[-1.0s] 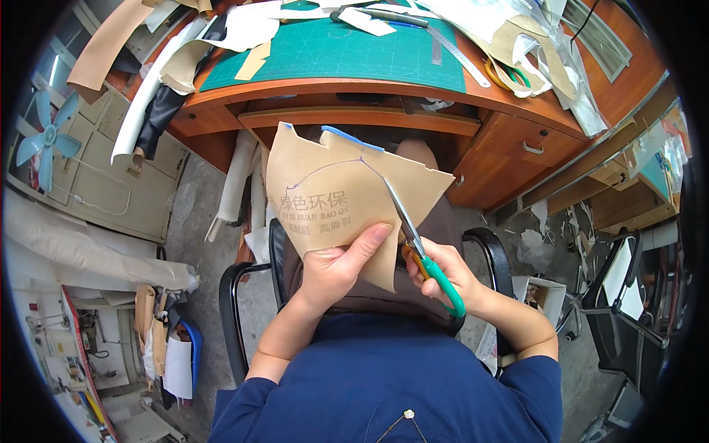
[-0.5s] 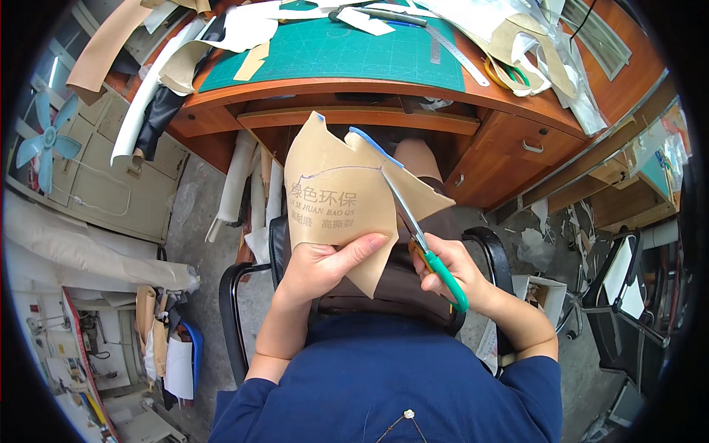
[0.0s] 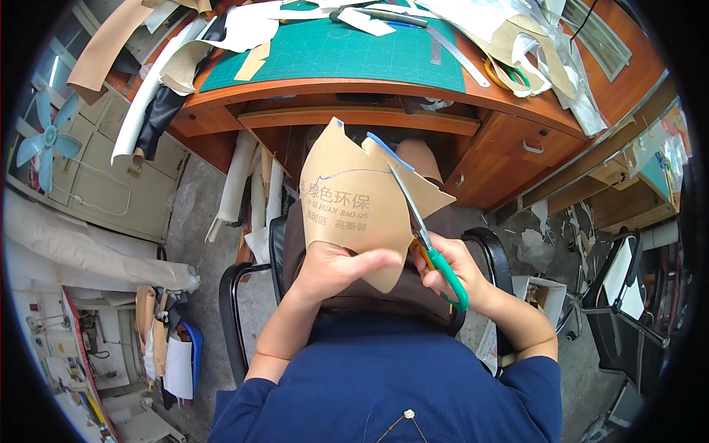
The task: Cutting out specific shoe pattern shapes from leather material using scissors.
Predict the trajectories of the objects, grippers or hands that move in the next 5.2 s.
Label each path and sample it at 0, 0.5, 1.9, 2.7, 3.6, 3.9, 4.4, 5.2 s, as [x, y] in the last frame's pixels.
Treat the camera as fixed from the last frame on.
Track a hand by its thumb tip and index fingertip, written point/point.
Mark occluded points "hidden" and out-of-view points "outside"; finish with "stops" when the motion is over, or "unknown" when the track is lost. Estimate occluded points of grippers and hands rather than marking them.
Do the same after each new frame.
green and yellow scissors: [424, 240] [414, 248] [411, 254] [414, 251] [410, 251] [410, 251] [409, 248] [412, 245]
tan leather piece with printed back: [352, 205] [311, 193] [337, 219] [345, 221] [338, 212] [342, 212] [346, 218] [331, 192]
tan leather offcut with blue edge: [423, 194] [376, 201] [397, 213] [405, 204] [399, 211] [398, 204] [405, 209] [405, 214]
left hand: [393, 247]/[392, 219] [334, 214]/[315, 170] [355, 254]/[351, 203] [359, 218]/[351, 190] [351, 218]/[345, 189] [357, 219]/[353, 197] [372, 233]/[372, 210] [347, 202]/[331, 186]
right hand: [414, 283]/[429, 270] [415, 292]/[434, 270] [411, 298]/[432, 272] [412, 296]/[425, 278] [412, 296]/[432, 277] [408, 298]/[428, 277] [406, 298]/[424, 276] [408, 290]/[422, 271]

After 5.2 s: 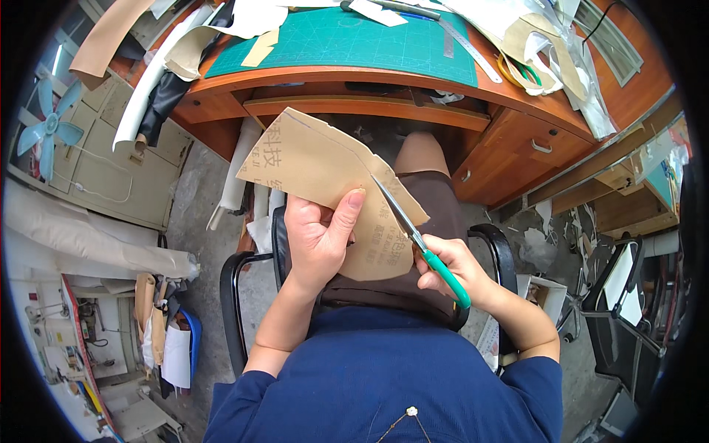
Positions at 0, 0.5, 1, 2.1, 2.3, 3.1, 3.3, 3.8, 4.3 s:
green and yellow scissors: [419, 240] [421, 239] [419, 242] [417, 242] [416, 243] [463, 211] [433, 116] [397, 33] [397, 33]
tan leather piece with printed back: [338, 183] [347, 190] [348, 200] [357, 217] [359, 221] [371, 219] [316, 166] [324, 125] [352, 51]
tan leather offcut with blue edge: [410, 208] [415, 211] [421, 221] [416, 222] [412, 222] [418, 258] stops
left hand: [355, 194]/[338, 176] [375, 213]/[361, 185] [362, 200]/[365, 188] [378, 225]/[374, 179] [378, 231]/[377, 187] [384, 217]/[380, 186] [311, 157]/[318, 153] [317, 111]/[324, 121] [338, 99]/[348, 68]
right hand: [413, 285]/[426, 267] [411, 282]/[429, 269] [408, 284]/[430, 266] [406, 290]/[429, 267] [406, 289]/[428, 267] [440, 251]/[450, 241] [436, 141]/[456, 121] [375, 66]/[361, 39] [366, 23]/[373, 35]

